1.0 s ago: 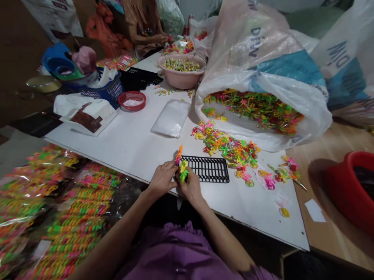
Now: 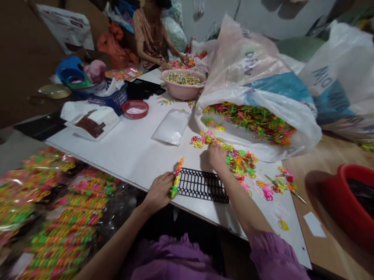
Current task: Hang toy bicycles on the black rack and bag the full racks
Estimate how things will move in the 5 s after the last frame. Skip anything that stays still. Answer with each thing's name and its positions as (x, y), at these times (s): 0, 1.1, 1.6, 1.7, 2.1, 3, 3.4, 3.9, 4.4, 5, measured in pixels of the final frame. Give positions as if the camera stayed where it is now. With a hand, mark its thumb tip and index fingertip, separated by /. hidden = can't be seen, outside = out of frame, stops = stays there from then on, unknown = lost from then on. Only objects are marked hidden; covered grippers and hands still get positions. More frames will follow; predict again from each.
black plastic rack: (202, 185) hidden hidden hidden (187, 197) (205, 185) (205, 191) (198, 180) (203, 172) (201, 172)
green and yellow toy bicycle: (175, 187) hidden hidden hidden (162, 195) (177, 190) (178, 207) (172, 188) (176, 183) hidden
yellow and red toy bicycle: hidden hidden hidden hidden hidden (186, 169) (180, 177) (177, 161) stops
green toy bicycle with yellow wheels: hidden hidden hidden hidden hidden (180, 161) (180, 161) (190, 160) (193, 165) hidden

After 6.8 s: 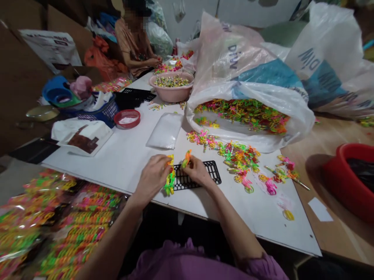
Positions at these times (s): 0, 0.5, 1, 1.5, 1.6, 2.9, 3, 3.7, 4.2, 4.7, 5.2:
black plastic rack: (195, 176) (197, 174) (194, 181) (193, 181) (193, 181) (193, 173) (192, 174) (192, 173) (192, 182) (190, 179) (193, 183)
green and yellow toy bicycle: (167, 187) (169, 188) (164, 195) (163, 191) (163, 191) hidden hidden hidden hidden hidden hidden
green toy bicycle with yellow wheels: (171, 184) (173, 184) (168, 191) (167, 186) (167, 186) hidden hidden hidden hidden hidden hidden
orange and green toy bicycle: (186, 160) (181, 165) (172, 164) (174, 167) (174, 167) (174, 161) (173, 161) (173, 161) (173, 167) hidden hidden
pink and yellow toy bicycle: hidden hidden hidden (205, 138) (201, 148) (177, 176) (177, 176) (174, 177) (172, 184) (173, 181) hidden
pink and yellow toy bicycle: hidden hidden hidden hidden hidden hidden hidden hidden (209, 142) (196, 154) (182, 168)
left hand: (168, 167)/(171, 162) (174, 165)/(178, 163) (175, 169)/(176, 172) (159, 159)/(160, 156) (158, 164)/(161, 160) (181, 184)/(182, 184) (181, 183)/(179, 185) (177, 184)/(179, 184) (171, 190)/(176, 190) (171, 170)/(173, 165) (180, 170)/(181, 166)
right hand: (185, 166)/(185, 165) (181, 171)/(179, 168) (177, 174)/(175, 172) (207, 140)/(207, 139) (198, 157)/(198, 157) (179, 186)/(175, 184) (178, 187)/(176, 186) (177, 189)/(174, 188) (207, 146)/(208, 146) (195, 164)/(193, 160) (181, 172)/(177, 170)

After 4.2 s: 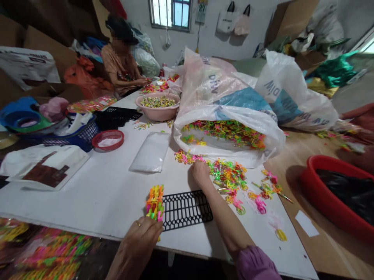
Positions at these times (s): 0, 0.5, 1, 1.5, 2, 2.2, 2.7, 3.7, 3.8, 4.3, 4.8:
black plastic rack: (182, 210) (179, 208) (183, 210) (182, 210) (180, 194) (180, 194) (179, 194) (179, 195) (180, 196) (179, 196) (180, 203)
pink and yellow toy bicycle: (198, 159) (185, 176) (170, 193) (167, 190) (163, 177) (162, 179) (161, 181) (162, 182) (162, 183) (160, 183) hidden
pink and yellow toy bicycle: hidden (180, 159) (180, 159) (184, 157) (178, 198) (175, 199) (164, 203) (165, 209) (165, 209) (164, 205) hidden
pink toy bicycle: hidden (197, 165) (197, 165) (197, 165) (197, 165) (197, 165) (197, 165) (197, 165) (197, 165) (197, 165) (183, 169)
left hand: (157, 225)/(164, 223) (158, 200)/(160, 193) (169, 197)/(169, 192) (168, 199)/(171, 199) (164, 183)/(164, 182) (159, 193)/(162, 187) (170, 210)/(170, 201) (161, 198)/(161, 192) (158, 192)/(159, 186) (158, 190)/(160, 187) (165, 196)/(166, 195)
right hand: (196, 164)/(197, 164) (184, 187)/(182, 183) (169, 198)/(166, 196) (185, 170)/(182, 170) (175, 201)/(173, 199) (169, 209)/(166, 207) (168, 211)/(163, 207) (167, 214)/(162, 209) (167, 215)/(164, 207) (174, 207)/(167, 190) (187, 178)/(185, 178)

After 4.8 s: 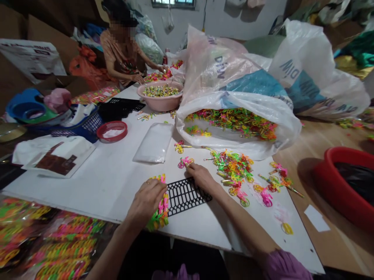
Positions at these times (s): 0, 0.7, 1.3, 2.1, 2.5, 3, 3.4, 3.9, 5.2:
pink toy bicycle: (185, 163) (183, 181) (168, 185) (165, 173) (165, 175) (165, 178) (165, 178) (170, 177) hidden
yellow and pink toy bicycle: (179, 148) (179, 148) (179, 148) (182, 158) (176, 178) (178, 194) (172, 200) (170, 195) (168, 211)
green and yellow toy bicycle: hidden hidden hidden hidden hidden hidden hidden (213, 155) (183, 180)
left hand: (166, 189)/(167, 188) (166, 182)/(172, 179) (170, 183)/(171, 182) (168, 179)/(169, 178) (188, 180)/(184, 178) (163, 201)/(165, 191) (174, 209)/(172, 197) (168, 214)/(174, 208) (173, 185)/(177, 182)
right hand: (189, 171)/(187, 172) (176, 187)/(175, 185) (170, 187)/(168, 183) (186, 163)/(187, 162) (178, 194)/(183, 193) (172, 197)/(172, 195) (175, 207)/(170, 203) (205, 167)/(200, 163) (177, 185)/(179, 183)

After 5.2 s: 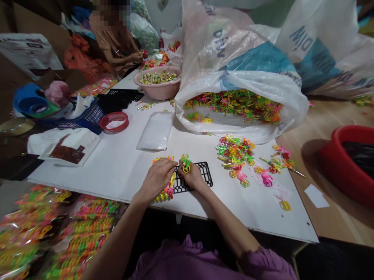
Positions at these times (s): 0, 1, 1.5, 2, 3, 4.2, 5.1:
black plastic rack: (184, 178) (184, 180) (183, 175) (182, 169) (176, 170) (181, 180) (183, 181)
green and yellow toy bicycle: (185, 163) (177, 162) (175, 158) (173, 155) (167, 156) (174, 163) (177, 164)
yellow toy bicycle: (207, 121) (207, 121) (207, 117) (210, 117) (189, 169) (177, 184) (177, 185)
left hand: (175, 167)/(179, 164) (178, 172)/(180, 172) unknown
right hand: (180, 168)/(181, 166) (210, 138)/(208, 136) (214, 119)/(210, 117) (214, 119)/(214, 120) (180, 177)/(182, 175) (190, 167)/(188, 163) (235, 146)/(232, 145)

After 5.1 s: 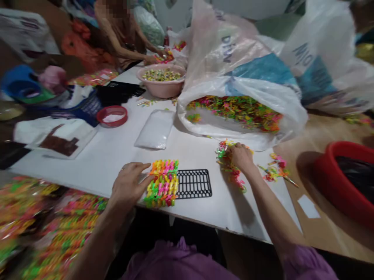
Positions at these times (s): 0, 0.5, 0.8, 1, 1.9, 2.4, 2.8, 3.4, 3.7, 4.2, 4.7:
black plastic rack: (181, 184) (181, 185) (182, 185) (183, 185) (184, 188) (186, 187) (181, 179) (179, 182) (177, 180) (179, 177) (181, 182)
green toy bicycle with pink wheels: (229, 152) (201, 156) (196, 165) (189, 169) (181, 169) (182, 167) (177, 160) stops
yellow toy bicycle with red wheels: hidden hidden hidden hidden hidden (231, 147) (224, 148) (176, 185) (177, 185) (177, 180) (174, 190)
left hand: (152, 175)/(149, 166) (163, 174)/(161, 171) (177, 173)/(180, 168) (179, 173)/(184, 171) (182, 178)/(183, 175) (178, 180)/(182, 176) (177, 167)/(179, 167) (169, 177)/(173, 170) (178, 196)/(180, 186) (174, 195)/(180, 189) (179, 172)/(180, 170)
right hand: (233, 151)/(229, 151) (205, 165)/(205, 163) (185, 176)/(186, 174) (183, 177)/(183, 174) (183, 178)/(182, 176) (230, 148)/(228, 148) (225, 149)/(225, 150) (178, 189)/(177, 190) (179, 192)/(177, 192) (179, 191)/(177, 188) (213, 168)/(209, 168)

